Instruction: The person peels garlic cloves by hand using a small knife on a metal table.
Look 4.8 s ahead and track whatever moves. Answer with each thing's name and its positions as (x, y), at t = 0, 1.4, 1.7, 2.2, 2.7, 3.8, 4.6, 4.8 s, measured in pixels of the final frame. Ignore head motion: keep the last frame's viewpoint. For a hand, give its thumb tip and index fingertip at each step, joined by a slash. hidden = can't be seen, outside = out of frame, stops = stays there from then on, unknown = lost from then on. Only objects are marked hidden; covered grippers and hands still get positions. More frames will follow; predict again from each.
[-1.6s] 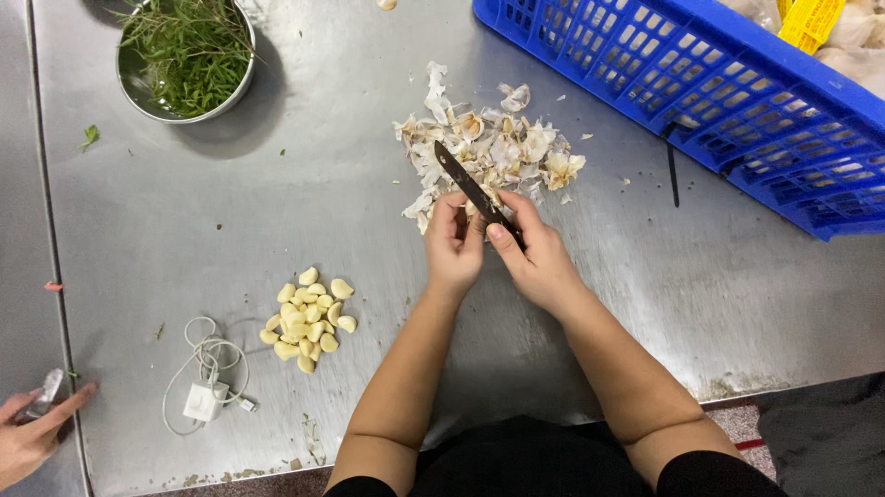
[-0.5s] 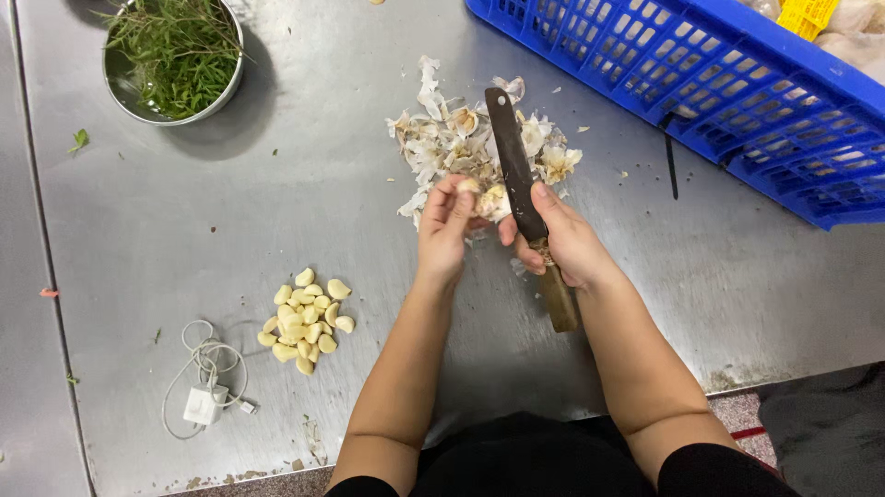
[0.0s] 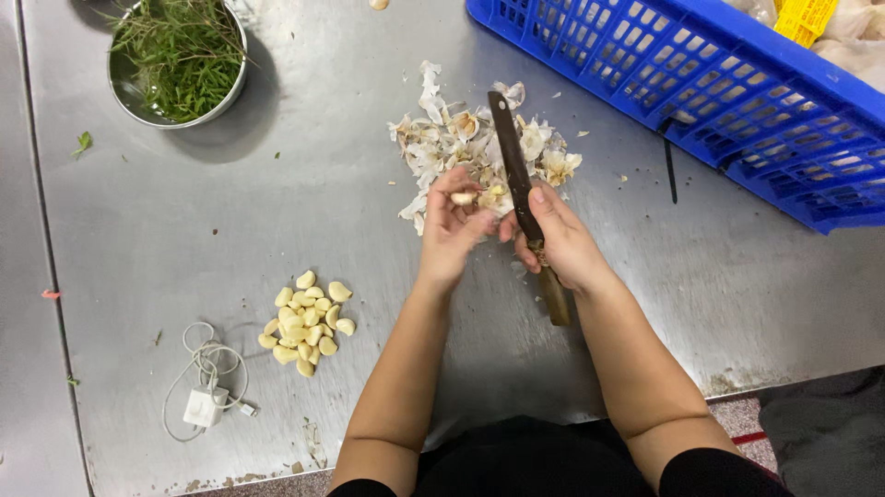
wooden-handled knife: (526, 210) (497, 210) (504, 220) (532, 196) (507, 214) (507, 225) (505, 213) (507, 215)
garlic clove: (462, 199) (476, 199) (477, 201) (451, 187) (467, 195) (476, 203) (487, 202) (477, 192)
partial garlic bulb: (495, 200) (483, 245) stops
left hand: (483, 214)/(467, 178) (477, 208)/(468, 195) (473, 209)/(470, 193) (450, 192)/(457, 172) (471, 202)/(473, 182) (470, 209)/(470, 196) (486, 218)/(482, 201) (480, 209)/(474, 190)
right hand: (537, 188)/(510, 192) (506, 221)/(489, 194) (515, 215)/(490, 197) (531, 194)/(520, 165) (513, 207)/(501, 183) (516, 212)/(492, 211) (510, 210)/(489, 194) (511, 212)/(493, 185)

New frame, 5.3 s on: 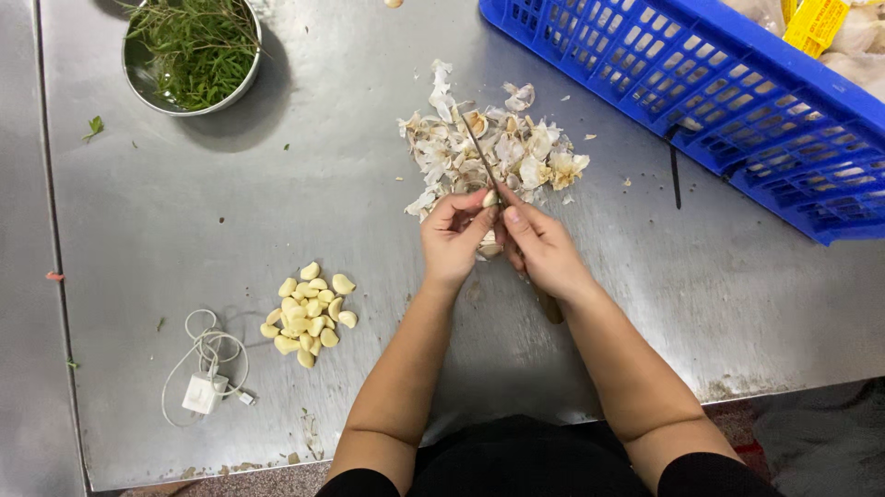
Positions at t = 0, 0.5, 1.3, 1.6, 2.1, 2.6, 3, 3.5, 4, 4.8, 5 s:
wooden-handled knife: (503, 210) (503, 209) (511, 215) (498, 219) (500, 214) (501, 218) (513, 221) (522, 203) (502, 218) (513, 219) (522, 208)
left hand: (489, 213)/(483, 199) (487, 213)/(482, 198) (485, 211)/(481, 195) (481, 209)/(474, 196) (482, 209)/(476, 191) (481, 211)/(474, 198) (479, 209)/(478, 186) (478, 204)/(473, 184) (489, 211)/(483, 184) stops
right hand: (511, 212)/(498, 184) (509, 216)/(496, 185) (515, 214)/(495, 190) (497, 228)/(495, 185) (507, 221)/(492, 190) (507, 227)/(494, 195) (517, 218)/(498, 191) (519, 215)/(515, 176) (505, 222)/(498, 183) (523, 213)/(501, 192) (520, 213)/(510, 179)

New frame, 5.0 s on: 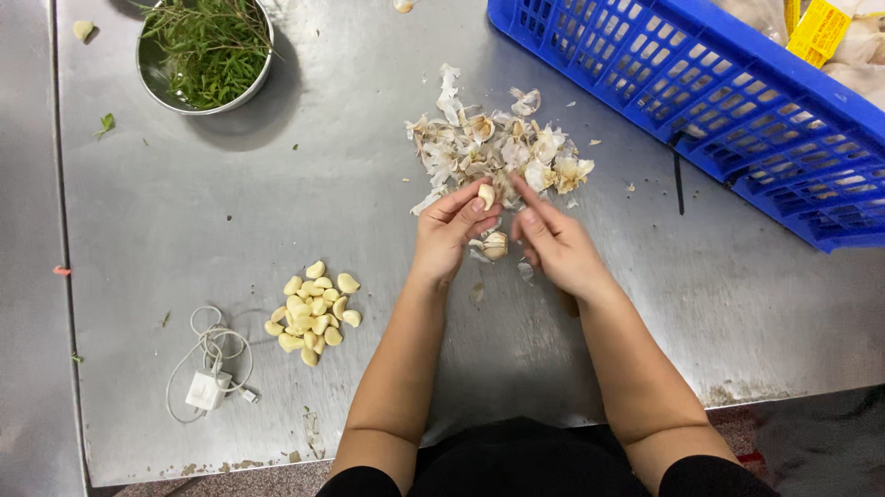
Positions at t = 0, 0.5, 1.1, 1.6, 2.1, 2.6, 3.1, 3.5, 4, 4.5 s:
wooden-handled knife: (526, 210) (509, 210) (503, 226) (518, 213) (507, 223) (508, 212) (499, 219) (534, 209) (500, 221) (497, 221)
left hand: (480, 203)/(485, 183) (473, 198)/(474, 175) (469, 198)/(474, 185) (480, 205)/(481, 177) (489, 213)/(487, 197) (492, 214)/(490, 196) (488, 215)/(479, 207) (482, 209)/(475, 189) (487, 210)/(487, 193) (484, 213)/(482, 194)
right hand: (523, 214)/(514, 180) (511, 222)/(504, 184) (500, 236)/(492, 195) (522, 213)/(510, 185) (506, 225)/(504, 186) (513, 220)/(504, 189) (501, 228)/(499, 189) (541, 200)/(524, 179) (498, 230)/(499, 186) (499, 231)/(498, 187)

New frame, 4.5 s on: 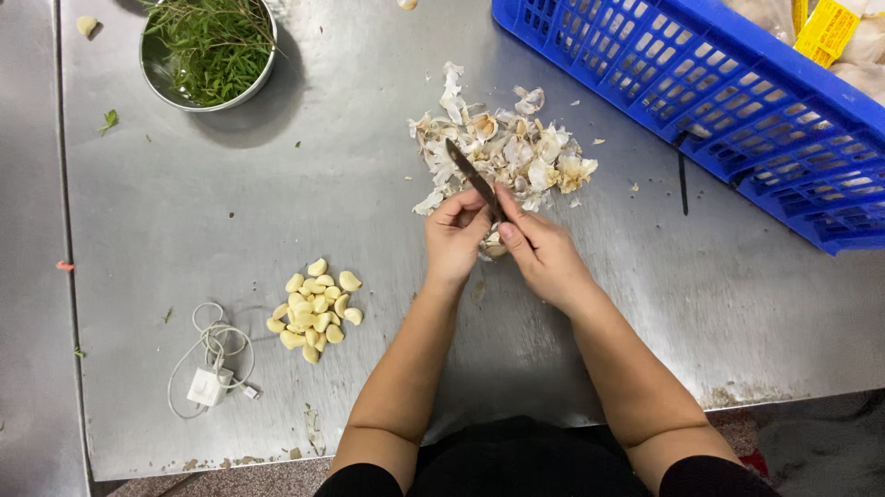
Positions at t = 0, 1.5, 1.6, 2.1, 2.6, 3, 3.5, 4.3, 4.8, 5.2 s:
wooden-handled knife: (501, 217) (545, 200) (547, 200) (553, 192) (545, 209) (503, 215) (503, 211) (500, 217) (523, 214) (528, 202)
partial garlic bulb: (495, 244) (495, 244) (495, 244) (521, 205) (516, 222) hidden hidden hidden (508, 229) (508, 229)
left hand: (488, 209)/(486, 190) (415, 293)/(414, 269) (482, 284)/(479, 255) (509, 219)/(518, 195) (485, 205)/(482, 178) (489, 209)/(486, 190) (489, 209)/(486, 194) (470, 199)/(477, 188) (473, 207)/(481, 185) (483, 209)/(481, 182)
right hand: (502, 227)/(502, 183) (554, 182)/(535, 165) (550, 185)/(534, 168) (522, 207)/(517, 195) (521, 206)/(523, 190) (509, 219)/(501, 187) (509, 217)/(498, 194) (501, 225)/(496, 188) (532, 198)/(507, 213) (529, 199)/(521, 184)

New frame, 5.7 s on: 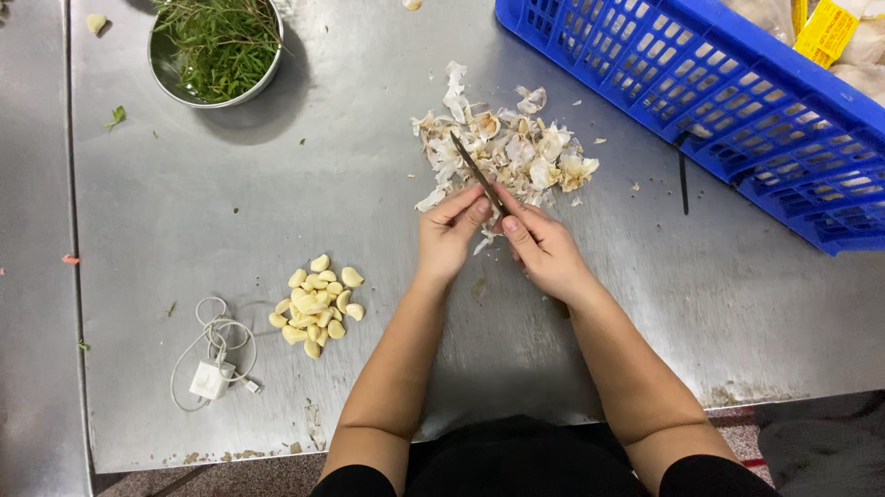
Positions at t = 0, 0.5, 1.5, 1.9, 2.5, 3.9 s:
wooden-handled knife: (505, 214) (505, 215) (500, 216) (528, 208) (536, 204) (555, 198)
partial garlic bulb: (511, 228) (511, 228) (511, 228) (511, 228) (511, 228) (513, 209)
garlic clove: (488, 197) (484, 200) (472, 191) (467, 188) (487, 203) hidden
left hand: (484, 208)/(483, 186) (483, 209)/(479, 191) (485, 213)/(481, 196) (462, 197)/(465, 184) (488, 208)/(479, 196) (512, 231)/(510, 206)
right hand: (508, 221)/(499, 188) (509, 223)/(496, 193) (501, 225)/(500, 189) (535, 197)/(519, 178) (531, 197)/(530, 172) (526, 209)/(532, 180)

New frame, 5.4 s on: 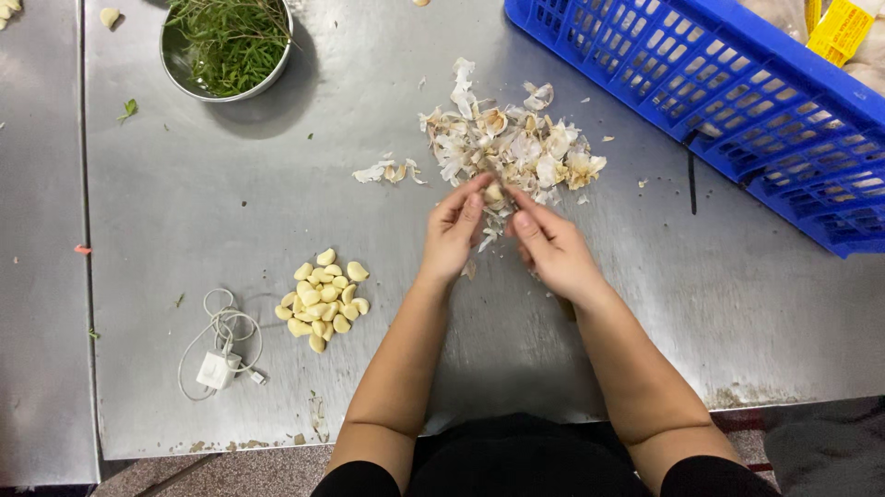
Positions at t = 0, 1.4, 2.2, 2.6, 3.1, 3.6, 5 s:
wooden-handled knife: (516, 211) (546, 206) (527, 215) (558, 205) (556, 206) (537, 206) (514, 215)
garlic clove: (494, 193) (491, 197) (493, 200) (390, 257) hidden hidden hidden
left hand: (478, 201)/(488, 182) (486, 198)/(495, 182) (482, 202)/(492, 187) (397, 260)/(386, 249) (364, 291)/(345, 256) (497, 202)/(493, 177) (480, 194)/(493, 180)
right hand: (518, 219)/(506, 190) (542, 196)/(540, 171) (530, 209)/(519, 184) (567, 184)/(546, 183) (570, 189)/(544, 181) (535, 201)/(543, 162) (515, 222)/(506, 187)

